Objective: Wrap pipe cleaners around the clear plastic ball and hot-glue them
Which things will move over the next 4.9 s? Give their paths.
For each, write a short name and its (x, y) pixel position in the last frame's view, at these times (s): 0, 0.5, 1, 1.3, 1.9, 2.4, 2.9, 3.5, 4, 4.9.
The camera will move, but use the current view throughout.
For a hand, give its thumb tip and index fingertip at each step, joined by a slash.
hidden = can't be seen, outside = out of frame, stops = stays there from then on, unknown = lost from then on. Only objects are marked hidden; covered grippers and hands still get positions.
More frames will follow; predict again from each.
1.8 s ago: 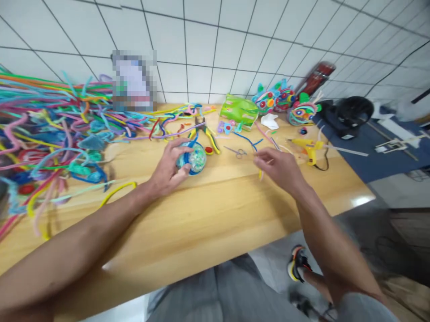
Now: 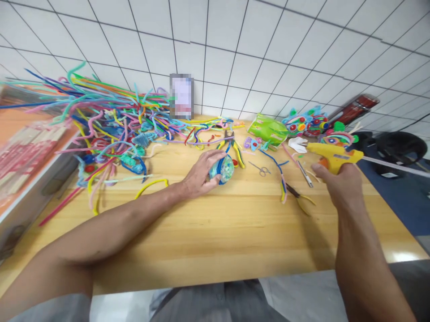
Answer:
yellow hot glue gun: (335, 156) (254, 155) (242, 153) (240, 154) (243, 155) (244, 155) stops
right hand: (312, 165)/(319, 166) (251, 163)/(260, 165) (249, 165)/(253, 167) (251, 166)/(256, 170) stops

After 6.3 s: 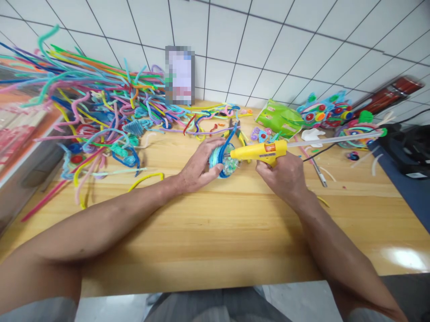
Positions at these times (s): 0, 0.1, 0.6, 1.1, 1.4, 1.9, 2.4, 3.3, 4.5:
yellow hot glue gun: (265, 151) (265, 151) (264, 151) (266, 150) (266, 151) (349, 129) (372, 178) (361, 181) (361, 181)
right hand: (262, 161)/(262, 162) (262, 161)/(263, 163) (260, 161)/(261, 163) (262, 161)/(265, 164) (262, 161)/(265, 164) (319, 141)/(321, 143) (354, 178)/(356, 183) (236, 147)/(241, 140) (222, 150)/(230, 148)

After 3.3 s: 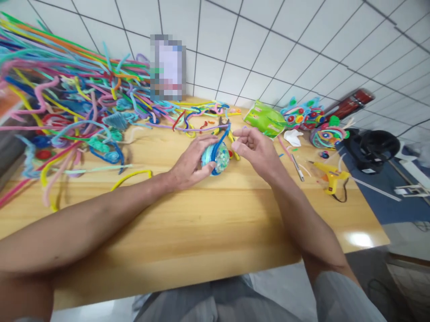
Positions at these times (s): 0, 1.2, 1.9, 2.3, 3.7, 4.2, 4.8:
small metal scissors: (256, 162) (256, 162) (256, 162) (256, 162) (234, 158) (229, 159) (230, 158)
left hand: (215, 165)/(221, 142) (217, 168)/(222, 147) stops
right hand: (228, 144)/(231, 138) (214, 146)/(221, 145) (252, 122)/(255, 119) (262, 157)/(263, 156) (231, 160)/(227, 159) stops

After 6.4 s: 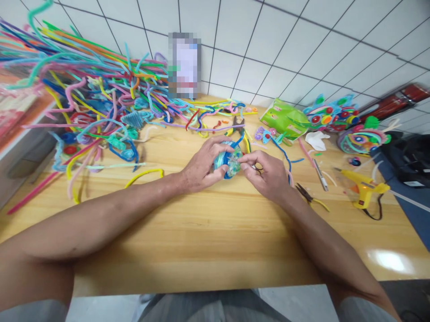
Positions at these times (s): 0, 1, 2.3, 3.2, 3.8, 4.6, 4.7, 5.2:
small metal scissors: (244, 163) (241, 165) (265, 159) (272, 165) stops
left hand: (228, 168)/(235, 152) (228, 168)/(234, 152) (228, 169)/(235, 152) (228, 170)/(236, 154) (229, 171)/(236, 154) (231, 175)/(237, 146) (231, 175)/(236, 143) (232, 162)/(235, 139)
right hand: (243, 164)/(237, 163) (241, 166)/(235, 167) (269, 157)/(265, 158) (265, 137)/(269, 148) (234, 144)/(237, 143) (234, 148)/(241, 146) (234, 148)/(240, 147) (231, 153)/(237, 150)

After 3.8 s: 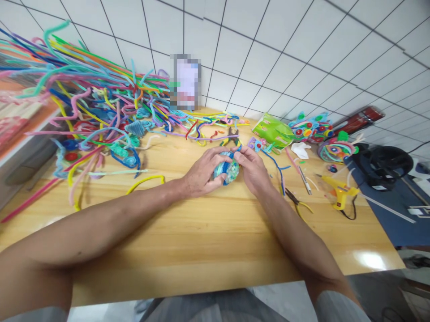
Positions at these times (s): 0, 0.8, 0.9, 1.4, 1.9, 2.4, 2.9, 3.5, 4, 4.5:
left hand: (227, 177)/(233, 162) (229, 181)/(234, 155) (229, 181)/(233, 153) (229, 170)/(231, 149) (227, 173)/(230, 152) (227, 170)/(227, 154) stops
right hand: (231, 154)/(233, 152) (231, 157)/(237, 155) (231, 157)/(236, 156) (229, 161)/(234, 159) (231, 159)/(235, 158) (229, 161)/(233, 160) (232, 159)/(235, 160) (229, 162)/(234, 164) stops

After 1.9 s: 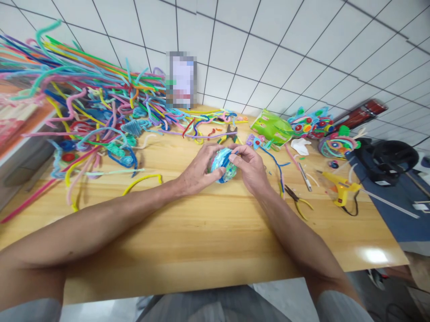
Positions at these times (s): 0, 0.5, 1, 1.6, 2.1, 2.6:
right hand: (227, 156)/(232, 155) (225, 158)/(230, 157) (227, 156)/(231, 157) (225, 160)/(231, 161) stops

